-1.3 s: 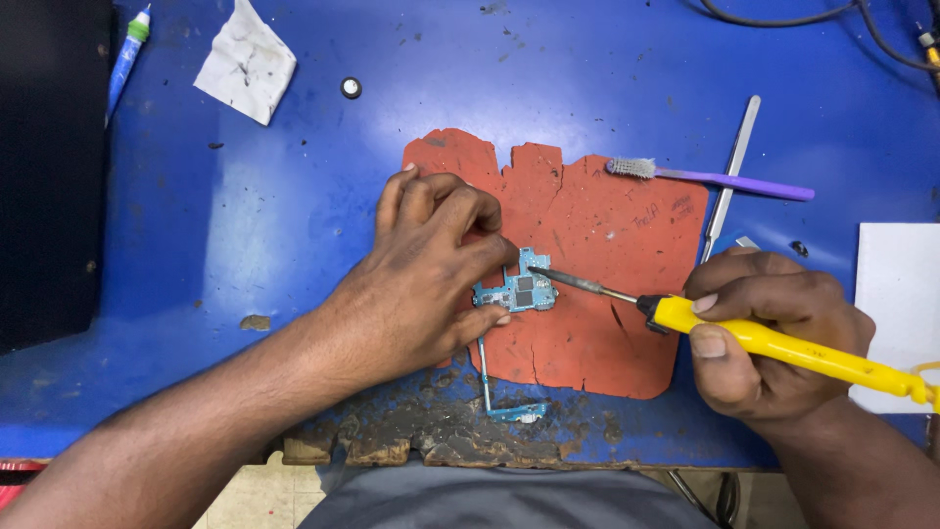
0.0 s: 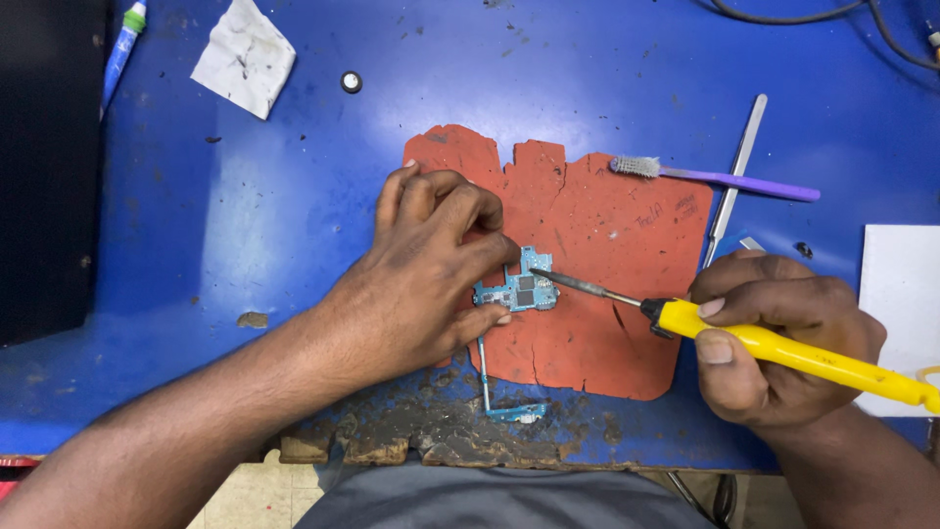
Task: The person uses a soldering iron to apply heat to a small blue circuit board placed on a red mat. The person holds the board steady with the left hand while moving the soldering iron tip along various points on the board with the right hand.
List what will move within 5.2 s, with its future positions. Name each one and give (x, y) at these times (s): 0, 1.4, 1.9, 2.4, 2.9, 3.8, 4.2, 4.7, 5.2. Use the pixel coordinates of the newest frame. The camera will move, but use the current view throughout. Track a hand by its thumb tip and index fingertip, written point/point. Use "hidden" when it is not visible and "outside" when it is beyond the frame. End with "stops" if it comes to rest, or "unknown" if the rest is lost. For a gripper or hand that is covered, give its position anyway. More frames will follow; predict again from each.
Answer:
right hand: (705, 318)/(719, 299) (706, 319)/(725, 296) (705, 317)/(731, 293) (701, 315)/(732, 290) (699, 316)/(730, 291) (704, 317)/(736, 290) (705, 317)/(735, 290) (706, 326)/(728, 302) (709, 329)/(732, 301)

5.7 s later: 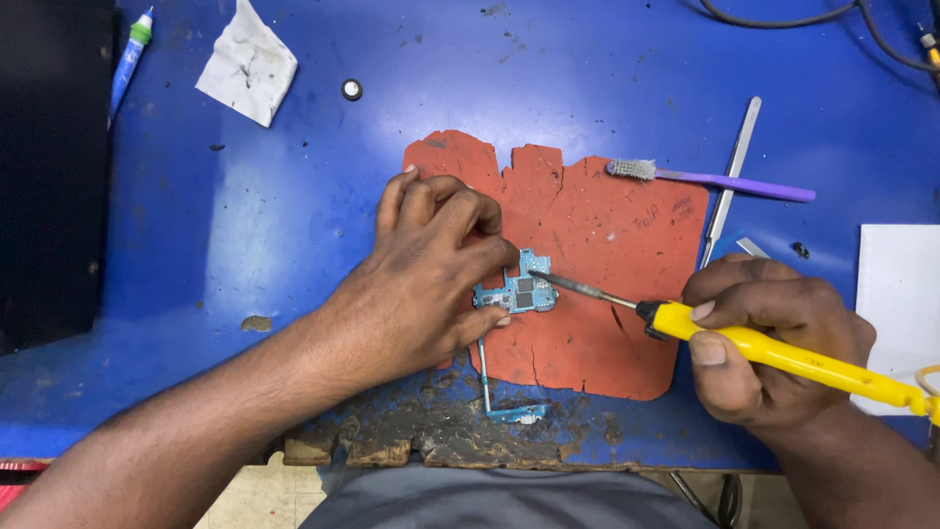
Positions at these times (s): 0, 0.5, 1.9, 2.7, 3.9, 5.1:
yellow soldering iron: (733, 339) (751, 330) (741, 325) (745, 328) (741, 323) (742, 320)
right hand: (700, 320)/(729, 296) (723, 315)/(760, 289) (704, 303)/(740, 279) (717, 311)/(746, 285) (700, 300)/(736, 277) (700, 297)/(736, 273)

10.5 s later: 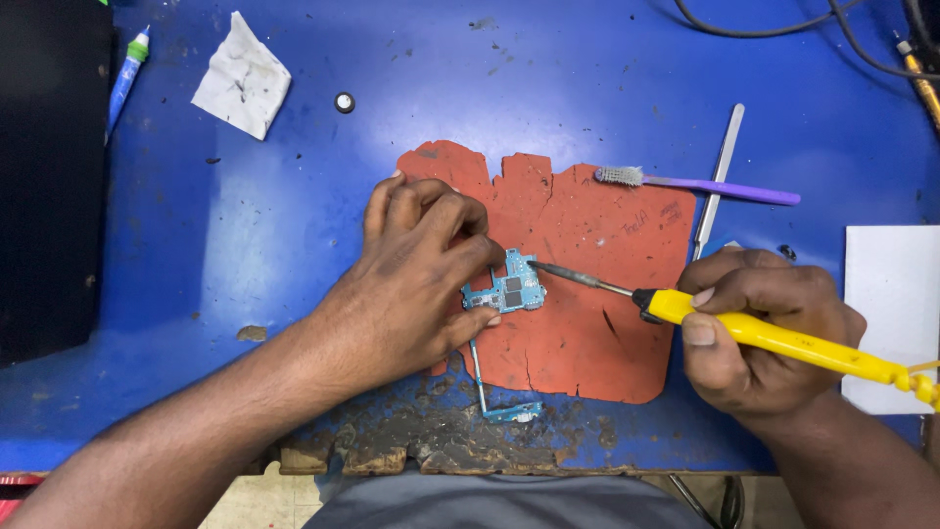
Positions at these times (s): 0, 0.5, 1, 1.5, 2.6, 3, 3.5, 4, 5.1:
right hand: (690, 301)/(728, 278) (703, 303)/(736, 283) (703, 314)/(730, 293) (700, 317)/(729, 293) (701, 312)/(731, 287) (701, 312)/(733, 288) (702, 314)/(734, 291) (706, 313)/(734, 291) (696, 302)/(730, 280)

